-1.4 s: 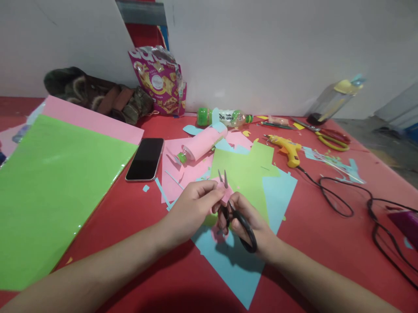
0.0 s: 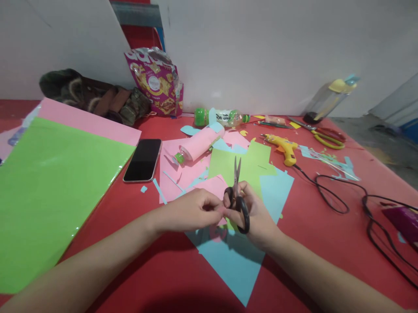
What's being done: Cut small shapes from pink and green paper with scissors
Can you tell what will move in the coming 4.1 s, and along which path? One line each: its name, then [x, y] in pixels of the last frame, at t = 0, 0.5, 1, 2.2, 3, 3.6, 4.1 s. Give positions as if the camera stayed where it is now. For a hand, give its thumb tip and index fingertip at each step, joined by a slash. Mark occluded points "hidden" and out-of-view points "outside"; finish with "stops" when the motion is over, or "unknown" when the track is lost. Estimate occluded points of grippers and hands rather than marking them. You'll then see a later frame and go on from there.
black-handled scissors: [236, 197] [235, 198] [248, 189] [245, 191] [225, 206] stops
small pink paper piece: [222, 211] [219, 214] [228, 199] [224, 202] [205, 170] [213, 178] [213, 178]
left hand: [225, 213]/[217, 230] [217, 213]/[210, 228] [232, 196]/[225, 211] [227, 203]/[220, 214] [207, 168]/[204, 180] [212, 180]/[212, 190] [213, 180]/[213, 190]
right hand: [220, 213]/[238, 197] [220, 215]/[239, 198] [229, 198]/[251, 190] [226, 201]/[247, 191] [228, 222]/[228, 207] [233, 225]/[230, 211] [234, 226]/[229, 210]

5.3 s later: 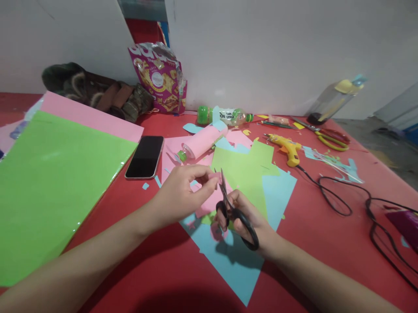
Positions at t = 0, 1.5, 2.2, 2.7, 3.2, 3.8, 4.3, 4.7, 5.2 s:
black-handled scissors: [229, 208] [228, 210] [228, 212] [226, 213] [225, 214] [241, 194] [247, 191] [250, 190] [230, 205]
small pink paper piece: [216, 178] [215, 182] [213, 183] [212, 183] [211, 184] [217, 186] [228, 199] [228, 199] [209, 174]
left hand: [218, 178]/[211, 191] [219, 182]/[210, 196] [216, 185]/[208, 199] [217, 186]/[207, 202] [217, 186]/[206, 203] [218, 185]/[210, 198] [229, 199]/[219, 213] [229, 199]/[218, 213] [212, 175]/[201, 187]
right hand: [237, 221]/[234, 211] [235, 226]/[232, 213] [235, 227]/[231, 214] [234, 230]/[230, 216] [233, 230]/[230, 216] [228, 205]/[241, 197] [227, 204]/[248, 193] [230, 201]/[249, 192] [235, 214]/[232, 207]

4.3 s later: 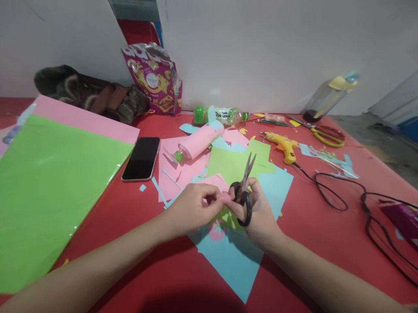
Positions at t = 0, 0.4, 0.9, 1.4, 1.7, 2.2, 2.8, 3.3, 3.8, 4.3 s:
black-handled scissors: [243, 190] [246, 188] [226, 204] [226, 209] [225, 209] [225, 211] [224, 211] [224, 211] [223, 210] [225, 207]
small pink paper piece: [224, 198] [224, 198] [204, 174] [209, 184] [209, 184] [210, 187] [211, 191] [210, 191] [209, 192] [213, 190]
left hand: [225, 198]/[216, 212] [225, 198]/[215, 213] [207, 174]/[196, 187] [213, 186]/[201, 199] [212, 185]/[202, 200] [213, 190]/[205, 206] [215, 192]/[208, 208] [215, 192]/[205, 208] [215, 193]/[205, 207] [216, 189]/[211, 204]
right hand: [223, 203]/[244, 191] [226, 200]/[245, 190] [231, 213]/[229, 206] [235, 219]/[229, 210] [233, 224]/[229, 212] [233, 229]/[230, 213] [235, 226]/[229, 213] [232, 223]/[229, 214] [234, 225]/[229, 216] [234, 219]/[229, 212]

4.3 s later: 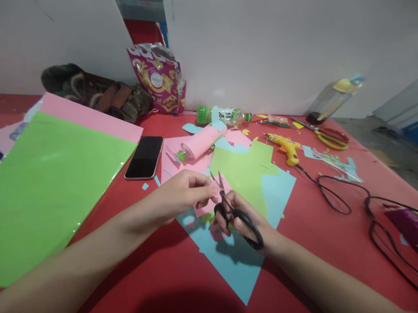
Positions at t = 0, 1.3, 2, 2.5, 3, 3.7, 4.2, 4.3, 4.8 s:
black-handled scissors: [228, 208] [230, 207] [230, 207] [230, 207] [229, 207] [240, 194] [248, 192] [249, 191] [251, 188]
small pink paper piece: [216, 190] [221, 189] [222, 190] [222, 191] [222, 190] [222, 191] [226, 203] [226, 201] [228, 199]
left hand: [220, 190]/[214, 204] [224, 186]/[214, 206] [226, 190]/[218, 210] [227, 190]/[220, 210] [226, 189]/[215, 207] [222, 190]/[213, 204] [230, 205]/[219, 219] [230, 202]/[220, 214] [233, 197]/[219, 213]
right hand: [238, 220]/[232, 212] [233, 218]/[232, 212] [237, 219]/[232, 213] [233, 220]/[231, 214] [231, 221]/[231, 214] [242, 203]/[243, 196] [232, 204]/[249, 193] [232, 203]/[250, 192] [233, 199]/[254, 190]

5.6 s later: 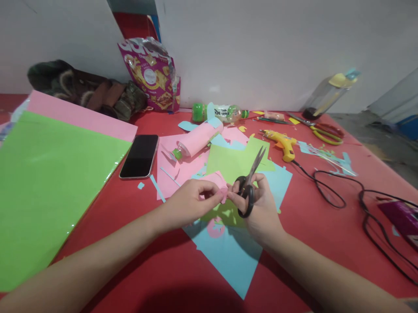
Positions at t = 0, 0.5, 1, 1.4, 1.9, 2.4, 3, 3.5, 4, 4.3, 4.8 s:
black-handled scissors: [248, 182] [249, 181] [249, 181] [247, 183] [247, 183] [242, 186] [246, 183] [229, 196] [224, 204] stops
small pink paper piece: [223, 194] [224, 194] [225, 194] [224, 194] [224, 194] [220, 200] [224, 193] [208, 171] [211, 177] stops
left hand: [230, 192]/[219, 208] [230, 194]/[220, 210] [230, 193]/[220, 209] [228, 193]/[220, 208] [227, 194]/[216, 210] [222, 200]/[214, 212] [226, 193]/[220, 208] [210, 172]/[206, 184] [209, 178]/[206, 189] [210, 179]/[208, 191] [210, 181]/[208, 192]
right hand: [228, 193]/[249, 186] [230, 192]/[251, 185] [232, 190]/[250, 184] [228, 193]/[249, 187] [227, 193]/[250, 186] [221, 201]/[245, 188] [226, 193]/[247, 186] [226, 204]/[233, 196] [228, 219]/[229, 206] [228, 220]/[228, 207] [227, 222]/[227, 209]

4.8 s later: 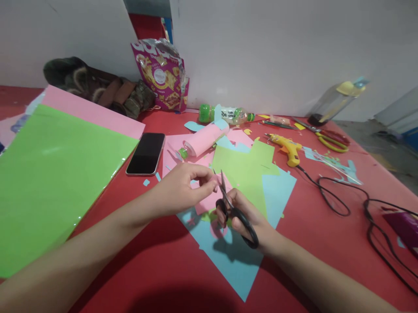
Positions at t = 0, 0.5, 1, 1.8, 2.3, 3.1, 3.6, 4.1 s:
black-handled scissors: [229, 208] [226, 210] [226, 211] [224, 211] [223, 211] [223, 211] [244, 190] [242, 192]
small pink paper piece: [216, 180] [212, 182] [210, 183] [209, 183] [208, 184] [206, 185] [219, 201] [224, 204]
left hand: [218, 182]/[214, 193] [212, 185]/[206, 197] [211, 187]/[204, 197] [210, 187]/[203, 198] [209, 187]/[198, 198] [208, 188]/[197, 200] [219, 199]/[204, 211] [226, 204]/[213, 218]
right hand: [235, 223]/[233, 210] [229, 221]/[231, 212] [230, 223]/[230, 213] [229, 222]/[229, 212] [226, 221]/[229, 213] [224, 223]/[228, 213] [228, 202]/[247, 192] [225, 206]/[245, 194]

